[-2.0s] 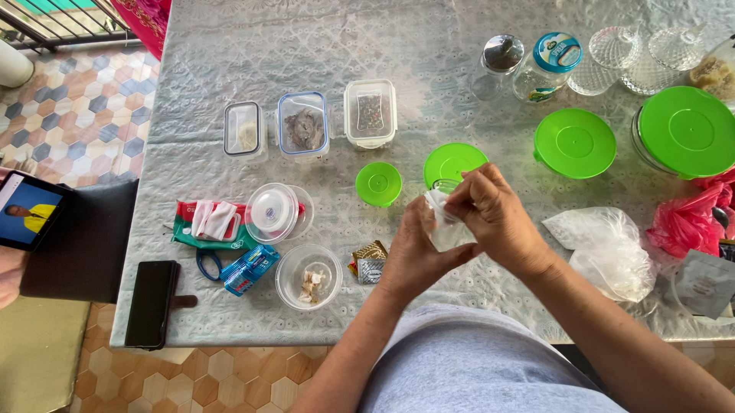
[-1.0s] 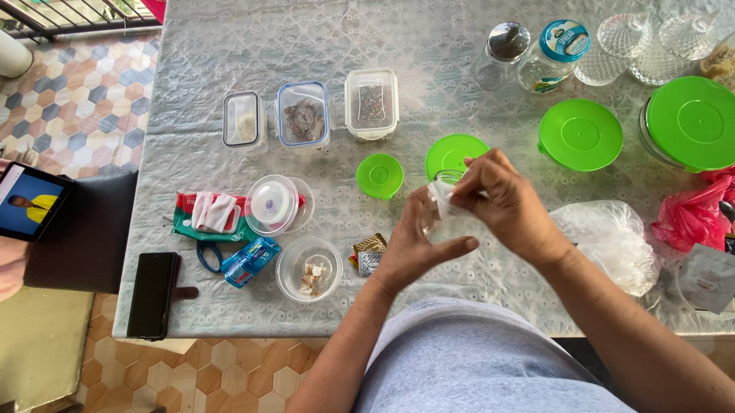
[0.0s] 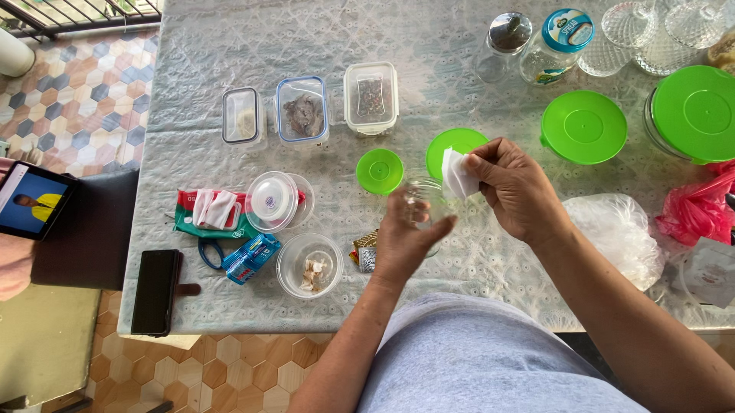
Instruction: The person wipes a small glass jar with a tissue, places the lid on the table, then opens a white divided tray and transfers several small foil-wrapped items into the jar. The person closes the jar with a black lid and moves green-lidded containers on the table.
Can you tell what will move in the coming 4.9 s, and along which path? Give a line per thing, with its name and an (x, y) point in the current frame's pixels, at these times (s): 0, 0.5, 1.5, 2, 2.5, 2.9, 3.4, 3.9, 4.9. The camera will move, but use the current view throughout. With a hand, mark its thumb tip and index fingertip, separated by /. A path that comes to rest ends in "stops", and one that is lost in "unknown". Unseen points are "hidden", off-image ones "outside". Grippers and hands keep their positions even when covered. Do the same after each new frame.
small glass jar: (420, 204) (412, 198) (445, 193) (487, 220) (485, 227) stops
white tissue: (458, 173) (443, 200) (519, 168) (548, 161) (507, 179) (479, 189) (441, 196) (454, 192) (460, 199)
black jar lid with gold rim: hidden hidden hidden (423, 221) (427, 222) (431, 209) (447, 198) (463, 211) (440, 197)
left hand: (457, 222)/(418, 188) (379, 168)/(419, 183) (456, 180)/(443, 178) (496, 252)/(484, 199) (441, 246)/(419, 202) (446, 226)/(422, 185) (453, 217)/(430, 170) (439, 204)/(465, 189) (423, 193)/(428, 173)
right hand: (476, 153)/(476, 154) (452, 213)/(454, 183) (518, 179)/(528, 179) (561, 157)/(565, 153) (519, 172)/(515, 167) (488, 186)/(487, 174) (450, 202)/(453, 192) (457, 199)/(458, 187) (463, 203)/(469, 199)

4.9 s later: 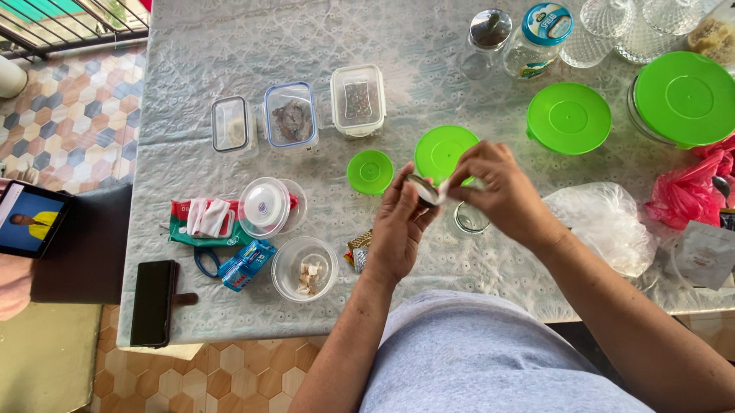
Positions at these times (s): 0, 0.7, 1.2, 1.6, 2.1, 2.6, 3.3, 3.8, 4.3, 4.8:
white tissue: (443, 190) (441, 185) (419, 192) (460, 182) (467, 179) (422, 194) (385, 220) (293, 250) (294, 260) (296, 262)
black jar lid with gold rim: (423, 189) (421, 196) (423, 197) (414, 188) (428, 225) (419, 226) stops
left hand: (407, 186)/(413, 166) (394, 182)/(430, 189) (401, 183)/(423, 177) (424, 182)/(414, 173) (442, 245)/(427, 205) (419, 210)/(414, 188) (373, 214)/(383, 221) (293, 253)/(284, 251) (282, 265)/(282, 247) (330, 232)/(289, 202)
right hand: (447, 194)/(452, 190) (440, 182)/(442, 180) (429, 199)/(424, 192) (466, 179)/(464, 174) (480, 175)/(475, 169) (429, 186)/(424, 182) (387, 214)/(394, 227) (378, 263)/(379, 259) (384, 278)/(386, 277) (393, 282)/(393, 281)

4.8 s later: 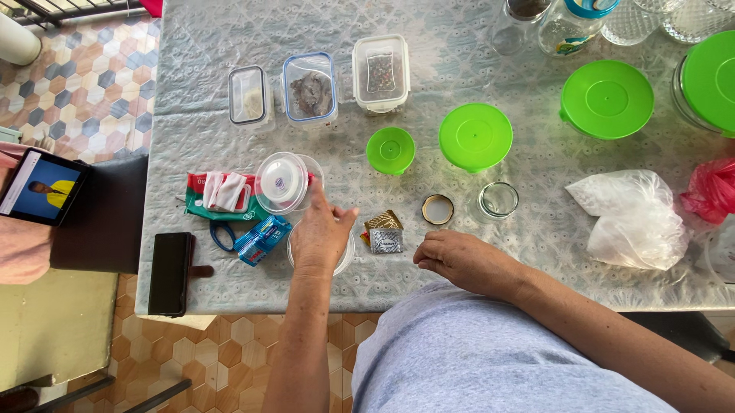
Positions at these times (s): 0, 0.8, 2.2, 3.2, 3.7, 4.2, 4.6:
small glass jar: (497, 201) (497, 201) (518, 196) (514, 195) (525, 189) (528, 187) (518, 183)
left hand: (353, 213)/(311, 182) (394, 183)/(338, 166) (480, 228)/(464, 200) (490, 224)/(466, 189) (534, 216)/(495, 170) (528, 217)/(497, 173) (500, 228)/(479, 191)
right hand: (418, 265)/(417, 264) (501, 226)/(518, 162) (503, 217)/(519, 176) (578, 231)/(558, 192) (621, 192)/(612, 168) (608, 200)/(594, 179) (554, 242)/(544, 216)

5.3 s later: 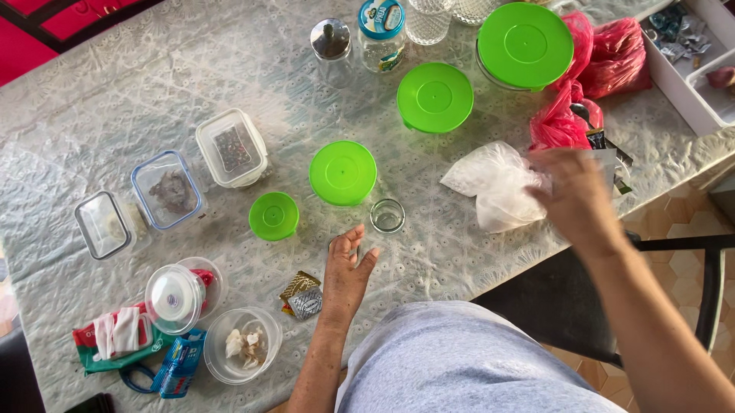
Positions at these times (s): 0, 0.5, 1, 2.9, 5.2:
left hand: (378, 252)/(363, 229) (372, 236)/(358, 215) (379, 210)/(373, 196) (381, 225)/(367, 215) (363, 245)/(333, 224)
right hand: (528, 195)/(536, 161) (635, 146)/(636, 131) (613, 117)/(614, 105) unknown

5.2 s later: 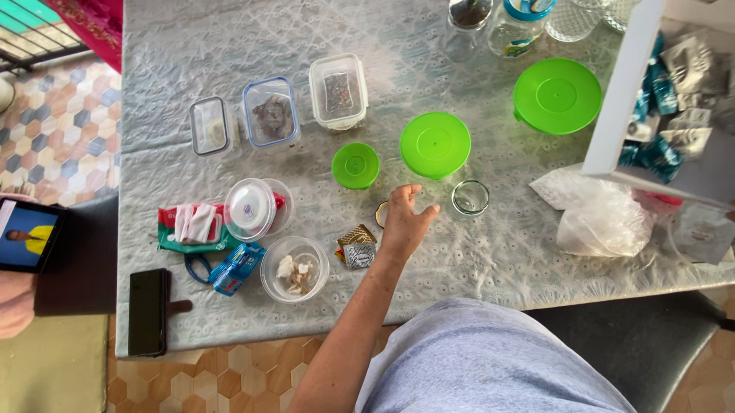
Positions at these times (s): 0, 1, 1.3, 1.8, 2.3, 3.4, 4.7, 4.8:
white divided tray: hidden (632, 220) (574, 277) (500, 303) (476, 284) stops
left hand: (440, 211)/(417, 183) (445, 230)/(430, 190) (423, 227)/(414, 196) (409, 268)/(403, 247) (399, 294)/(392, 264) (252, 302)/(248, 293) (182, 337)/(144, 332) (181, 339)/(144, 332)

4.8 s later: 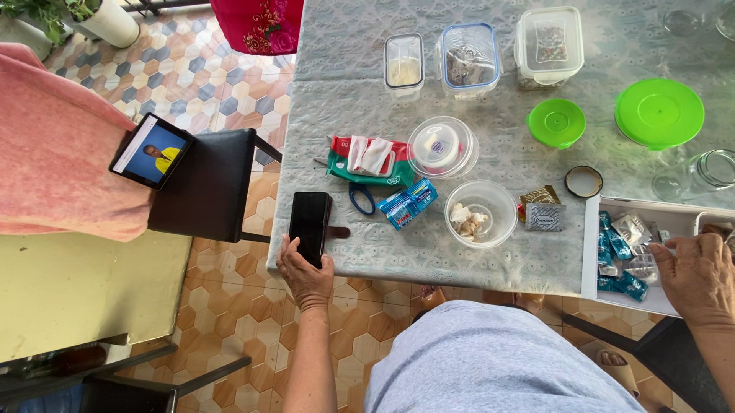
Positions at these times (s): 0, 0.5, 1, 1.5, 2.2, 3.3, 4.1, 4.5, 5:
small glass jar: (703, 172) (703, 172) (703, 172) (703, 172) (703, 172) (703, 172) (717, 155) outside outside
left hand: (322, 256)/(296, 238) (324, 235)/(297, 222) (322, 221)/(299, 209) (321, 226)/(297, 211) (369, 213)/(364, 188) (621, 226)/(629, 202) (635, 236)/(625, 196) (628, 236)/(620, 201) (646, 222)/(627, 193)
right hand: (653, 252)/(677, 257) (648, 248)/(672, 252) (602, 186)/(621, 174) (560, 173)/(580, 156) (560, 178)/(578, 160) outside (687, 178)/(734, 128) (708, 163)/outside (719, 184)/outside

